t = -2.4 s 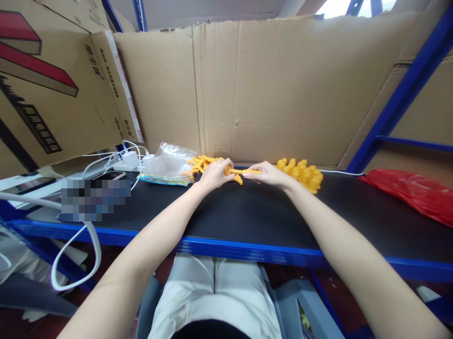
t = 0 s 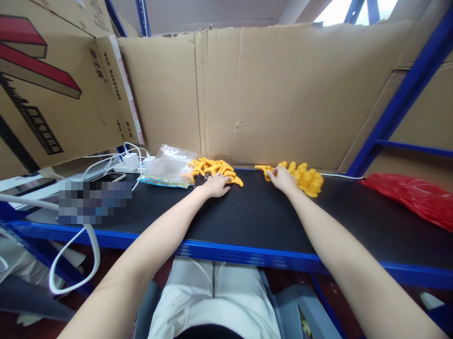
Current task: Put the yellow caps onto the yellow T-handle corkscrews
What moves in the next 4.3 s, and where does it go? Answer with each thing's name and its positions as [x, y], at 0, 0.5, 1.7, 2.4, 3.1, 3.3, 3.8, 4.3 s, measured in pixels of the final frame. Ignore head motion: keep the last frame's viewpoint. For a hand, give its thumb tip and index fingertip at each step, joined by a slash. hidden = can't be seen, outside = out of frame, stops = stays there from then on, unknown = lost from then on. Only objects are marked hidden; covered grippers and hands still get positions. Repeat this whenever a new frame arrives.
yellow cap: hidden hidden hidden hidden [292, 177] [290, 177] [265, 180] [262, 176]
left hand: [229, 188]/[232, 182] [228, 185]/[232, 181] [235, 172]/[233, 169] [240, 185]/[232, 188] [239, 191]/[233, 192] [239, 191]/[234, 192] [233, 187]/[234, 185] [229, 181]/[231, 177]
right hand: [267, 171]/[270, 173] [266, 177]/[266, 171] [266, 175]/[263, 173] [268, 174]/[265, 171] [292, 175]/[287, 172] [288, 174]/[285, 175] [265, 185]/[268, 184] [262, 182]/[260, 176]

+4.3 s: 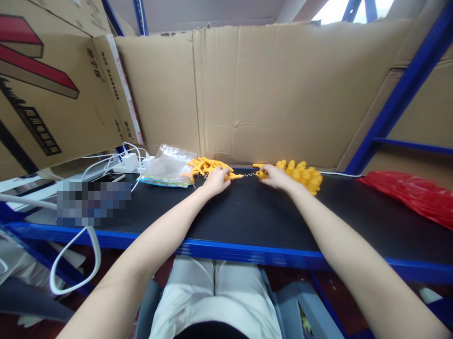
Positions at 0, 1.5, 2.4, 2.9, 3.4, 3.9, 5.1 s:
yellow cap: [262, 175] [246, 174] stops
right hand: [262, 181]/[260, 175] [246, 178]/[240, 168] [248, 176]/[248, 171] [251, 162]/[251, 180] [250, 164]/[251, 178] [249, 176]/[246, 168] [249, 173]/[248, 170]

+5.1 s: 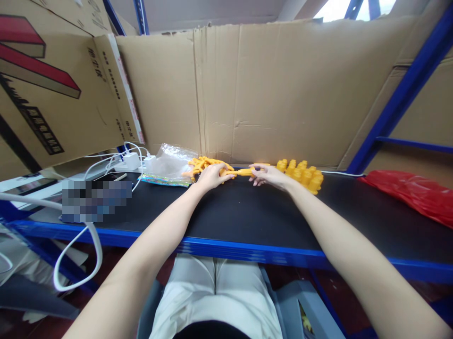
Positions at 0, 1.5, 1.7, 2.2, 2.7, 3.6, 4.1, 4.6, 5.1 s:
yellow T-handle corkscrew: [231, 173] [231, 173] [231, 173] [231, 172] [231, 171] [253, 163] stops
yellow cap: [246, 172] [248, 172] [248, 172] [245, 172] [244, 170] [256, 172] stops
left hand: [233, 176]/[228, 171] [234, 178]/[230, 171] [233, 178]/[229, 171] [225, 175]/[227, 170] [227, 175]/[227, 166] [218, 179]/[226, 178] [220, 181]/[229, 180] [225, 186]/[233, 180] [232, 176]/[231, 179]
right hand: [250, 172]/[248, 169] [251, 164]/[253, 179] [251, 164]/[251, 178] [247, 170]/[249, 173] [248, 167]/[249, 170] [257, 174]/[256, 170] [258, 172]/[258, 169] [281, 169]/[276, 163] [279, 168]/[278, 165]

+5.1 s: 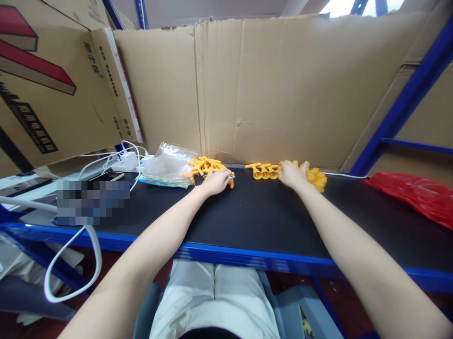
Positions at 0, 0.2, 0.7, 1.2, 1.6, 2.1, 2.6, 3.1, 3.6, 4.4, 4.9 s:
yellow T-handle corkscrew: [231, 181] [230, 182] [227, 178] [228, 174] [230, 175] [228, 171] [230, 177] [229, 178] [231, 176] stops
yellow cap: hidden [282, 175] [270, 182] [261, 179] [259, 178] [255, 180] [253, 178] [255, 175] [250, 175] [249, 171] [246, 171]
left hand: [233, 177]/[232, 180] [232, 169]/[231, 173] [233, 164]/[229, 175] [235, 179]/[229, 175] [238, 183]/[233, 177] [229, 176]/[230, 173] [231, 181]/[224, 182] [226, 180]/[221, 179] [227, 179]/[226, 176] stops
right hand: [281, 169]/[279, 166] [281, 169]/[279, 167] [267, 175]/[265, 176] [256, 187]/[261, 185] [256, 187]/[258, 180] [257, 186]/[256, 181] [255, 184]/[254, 180] [259, 180]/[256, 174] [251, 180]/[247, 173] [248, 177]/[246, 166] [249, 168]/[249, 172]

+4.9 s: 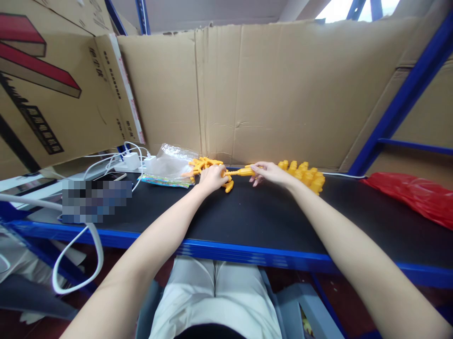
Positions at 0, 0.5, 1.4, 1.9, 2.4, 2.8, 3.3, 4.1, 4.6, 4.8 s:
right hand: [248, 168]/[249, 172] [249, 165]/[252, 175] [249, 173]/[250, 170] [251, 165]/[249, 173] [251, 177]/[250, 166] [251, 172]/[251, 171] [248, 174]/[250, 172] [246, 179]/[253, 183] [245, 171]/[250, 172] [244, 167]/[252, 171]

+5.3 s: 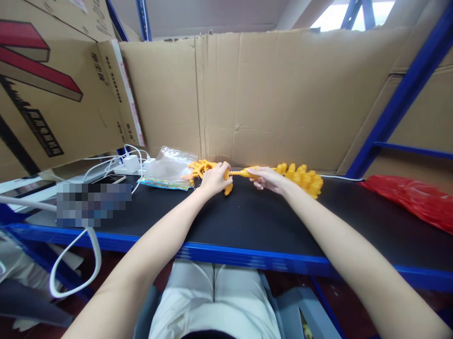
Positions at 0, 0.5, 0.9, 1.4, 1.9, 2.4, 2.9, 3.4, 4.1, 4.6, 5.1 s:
yellow T-handle corkscrew: [231, 173] [232, 172] [231, 171] [231, 170] [247, 167] [245, 170] [247, 170] [247, 170] [247, 170] [247, 170] hidden
yellow T-handle corkscrew: hidden hidden hidden hidden hidden hidden [229, 185] [219, 167] [218, 161] [222, 170] [225, 172]
yellow cap: hidden hidden hidden hidden hidden hidden hidden [288, 186] [254, 184] [252, 179] [245, 176]
left hand: [230, 177]/[230, 171] [230, 177]/[229, 172] [230, 174]/[228, 169] [229, 176]/[231, 162] [231, 184]/[233, 184] [231, 185]/[233, 185] [230, 192]/[234, 182] [222, 166]/[223, 158] [219, 160]/[222, 150] [222, 165]/[223, 157] [222, 165]/[222, 159]
right hand: [246, 171]/[248, 174] [245, 172]/[251, 176] [245, 171]/[247, 174] [255, 159]/[255, 164] [251, 179]/[251, 173] [251, 181]/[252, 176] [260, 172]/[261, 170] [274, 176]/[278, 173] [251, 192]/[257, 189] [251, 185]/[251, 180] [245, 182]/[241, 175]

